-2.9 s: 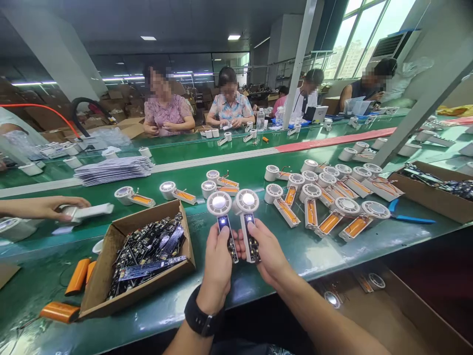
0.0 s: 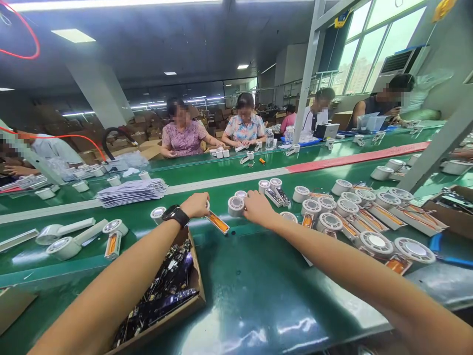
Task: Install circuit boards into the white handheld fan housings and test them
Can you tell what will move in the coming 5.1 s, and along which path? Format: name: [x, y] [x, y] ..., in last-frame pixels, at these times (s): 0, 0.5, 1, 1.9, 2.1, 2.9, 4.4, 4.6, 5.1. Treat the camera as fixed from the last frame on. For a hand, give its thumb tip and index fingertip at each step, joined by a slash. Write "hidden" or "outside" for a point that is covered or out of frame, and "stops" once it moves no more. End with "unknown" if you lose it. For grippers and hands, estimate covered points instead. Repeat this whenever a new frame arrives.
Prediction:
white fan housing with orange battery: [211, 214] [243, 323] [243, 317] [242, 318] [243, 322] [241, 331] [242, 322] stops
white fan housing with orange battery: [245, 207] [271, 281] [275, 284] stops
left hand: [214, 213]/[213, 206] [236, 301]/[250, 285] [236, 346]/[239, 319] [232, 332]/[231, 332] [231, 340]/[230, 337] [139, 312]/[146, 316] [227, 337]/[226, 323] [228, 337]/[226, 324] [225, 332]/[225, 322]
right hand: [242, 212]/[243, 205] [266, 282]/[272, 274] [253, 341]/[238, 337] [235, 321]/[227, 339] [240, 322]/[230, 345] [238, 329]/[229, 346] [241, 327]/[226, 315] [240, 325]/[225, 314] [238, 325]/[225, 326]

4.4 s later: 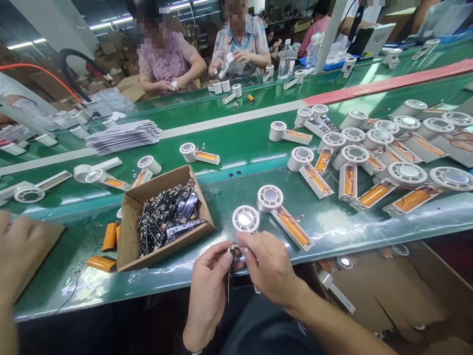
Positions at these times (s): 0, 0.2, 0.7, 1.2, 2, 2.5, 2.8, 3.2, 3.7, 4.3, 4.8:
black circuit board: [231, 270] [230, 270] [229, 269] [229, 266] [232, 279] [228, 280] [230, 278] [224, 272] [227, 268] [232, 279] [228, 285]
left hand: [235, 253]/[234, 243] [236, 253]/[234, 243] [233, 249]/[233, 242] [242, 256]/[242, 259] [236, 255]/[235, 247] [237, 258]/[233, 250] [238, 258]/[234, 254] [229, 249]/[228, 245] [238, 255]/[238, 250] [237, 256]/[238, 252] [234, 252]/[232, 252]
right hand: [248, 245]/[233, 237] [248, 244]/[233, 236] [245, 244]/[233, 245] [243, 246]/[231, 241] [245, 247]/[229, 246] [243, 252]/[226, 248] [243, 251]/[227, 250] [265, 247]/[248, 249] [244, 248]/[228, 244] [245, 247]/[237, 224] [244, 252]/[230, 231]

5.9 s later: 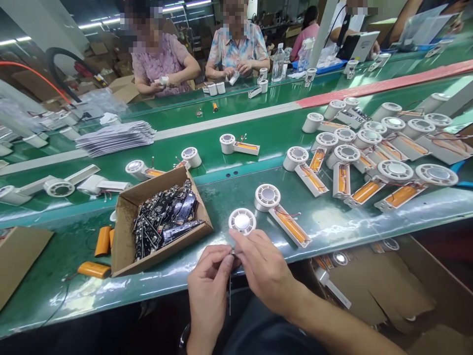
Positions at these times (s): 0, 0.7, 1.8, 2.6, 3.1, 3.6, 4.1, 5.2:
white fan housing with orange battery: [246, 244] [245, 246] [240, 235] [239, 244] [236, 251] [235, 260] [240, 252] [236, 237]
black circuit board: [230, 281] [230, 285] [277, 268] [263, 251] [252, 268] [257, 266] [262, 265] [245, 260]
left hand: [234, 255]/[234, 256] [236, 261]/[237, 260] [248, 247]/[221, 216] [243, 243]/[222, 221] [231, 246]/[218, 227] [238, 250]/[234, 240] [239, 247]/[230, 231] [238, 236]/[229, 216]
right hand: [242, 253]/[227, 229] [248, 249]/[234, 233] [264, 236]/[262, 241] [249, 247]/[251, 244] [254, 270]/[239, 263] [259, 289]/[237, 275] [268, 270]/[248, 249] [251, 282]/[248, 234]

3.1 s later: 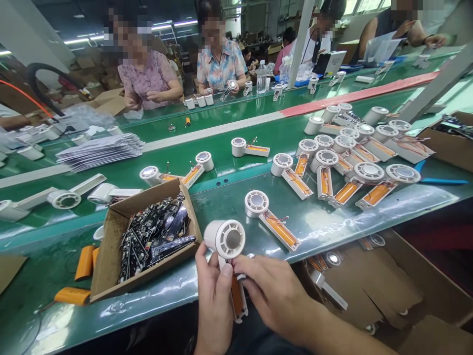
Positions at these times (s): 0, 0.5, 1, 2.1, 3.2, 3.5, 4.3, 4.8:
white fan housing with orange battery: [229, 260] [228, 271] [233, 262] [228, 247] [212, 204] stops
white fan housing with orange battery: [268, 217] [268, 217] [268, 217] [268, 217] [263, 230] [255, 245] stops
black circuit board: [245, 277] [250, 275] [255, 273] [238, 269] [217, 217] stops
left hand: [223, 256]/[210, 237] [230, 260]/[226, 249] [231, 256]/[222, 240] [230, 244]/[220, 225] [257, 248]/[253, 227] [246, 242]/[250, 242] [242, 247]/[243, 246] [240, 249]/[242, 247]
right hand: [245, 278]/[230, 273] [250, 298]/[228, 286] [261, 278]/[239, 258] [244, 292]/[240, 242] [269, 246]/[258, 230] [271, 266]/[255, 253] [250, 259]/[238, 261] [251, 243]/[243, 252]

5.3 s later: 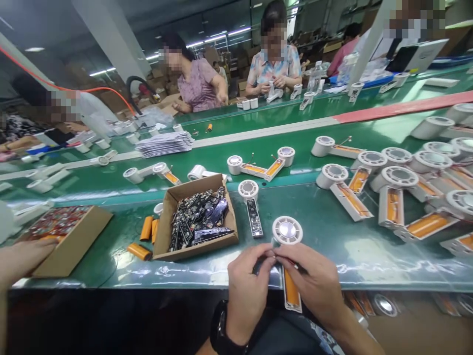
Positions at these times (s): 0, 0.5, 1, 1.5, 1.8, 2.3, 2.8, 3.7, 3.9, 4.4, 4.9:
black circuit board: hidden hidden hidden [261, 253] [257, 261] [266, 280] [264, 277] [263, 277] [262, 267] [261, 265] [259, 271]
white fan housing with orange battery: [245, 168] [245, 168] [245, 168] [245, 168] [245, 168] [245, 168] [245, 168] [245, 168] [245, 168] [283, 163] [317, 194]
left hand: [270, 255]/[275, 248] [221, 211]/[226, 211] [200, 210]/[209, 210] [266, 245]/[260, 226] [262, 245]/[253, 235] [273, 262]/[261, 240] [272, 262]/[266, 250] [276, 268]/[267, 257] [274, 262]/[265, 253] [275, 263]/[264, 254] [266, 258]/[265, 254]
right hand: [282, 255]/[271, 257] [281, 257]/[275, 262] [284, 254]/[277, 259] [276, 255]/[271, 259] [278, 256]/[271, 262] [278, 257]/[270, 260] [282, 256]/[272, 247] [277, 263]/[262, 241] [283, 217]/[272, 200] [276, 172]/[278, 163] [317, 217]/[309, 199]

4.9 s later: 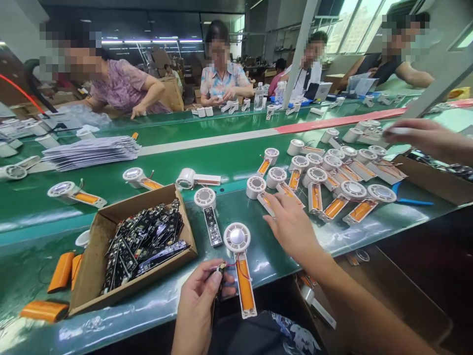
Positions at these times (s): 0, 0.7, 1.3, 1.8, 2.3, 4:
black circuit board: [218, 286] [223, 291] [225, 287] [228, 286] stops
left hand: [223, 270]/[224, 265] [224, 265]/[226, 259] [229, 268]/[230, 262] [233, 271]/[231, 264] [232, 275]/[231, 265] [228, 277]/[234, 270]
right hand: [267, 218]/[260, 202] [242, 262]/[231, 266] [240, 267]/[227, 277] [244, 270]/[234, 246] [245, 269]/[237, 242] [244, 272]/[233, 276]

